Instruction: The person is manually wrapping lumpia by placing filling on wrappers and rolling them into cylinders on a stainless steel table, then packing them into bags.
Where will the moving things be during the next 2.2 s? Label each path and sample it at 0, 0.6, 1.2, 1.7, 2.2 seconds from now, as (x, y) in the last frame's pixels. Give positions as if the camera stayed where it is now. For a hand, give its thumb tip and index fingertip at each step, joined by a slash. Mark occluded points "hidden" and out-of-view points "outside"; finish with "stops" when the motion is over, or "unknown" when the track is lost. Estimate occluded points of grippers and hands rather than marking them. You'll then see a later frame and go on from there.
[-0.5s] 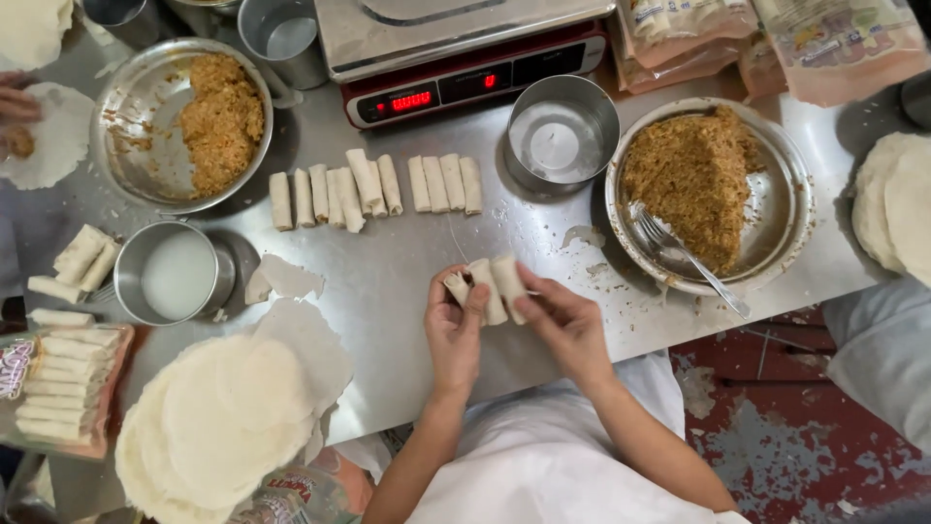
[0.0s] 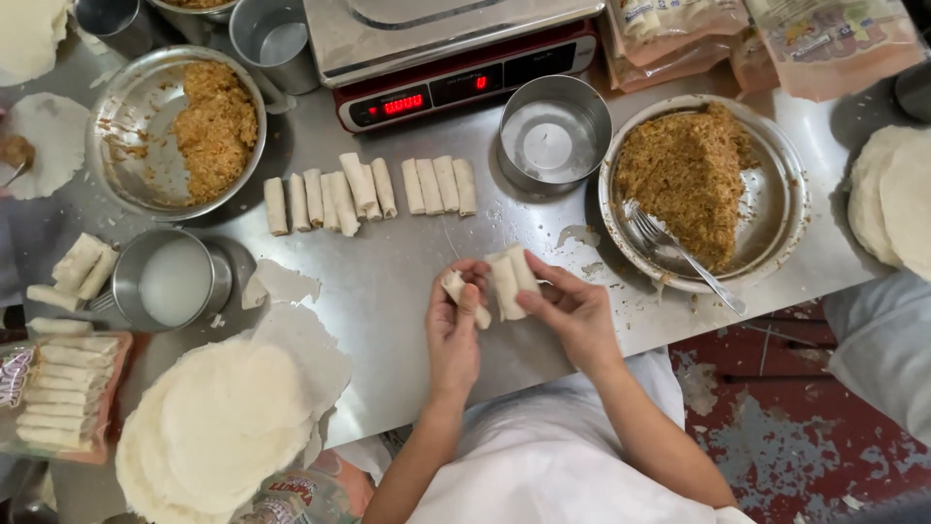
bunch of three rolled lumpia: (498, 287) (483, 284) (817, 185) (827, 33) (795, 21)
left hand: (467, 282)/(472, 265) (473, 285)/(483, 266) (473, 284)/(449, 242) (451, 345)/(430, 325) (457, 340)/(436, 322)
right hand: (515, 301)/(526, 261) (505, 325)/(505, 294) (819, 206)/(846, 173) (808, 51)/(809, 47) (795, 28)/(802, 8)

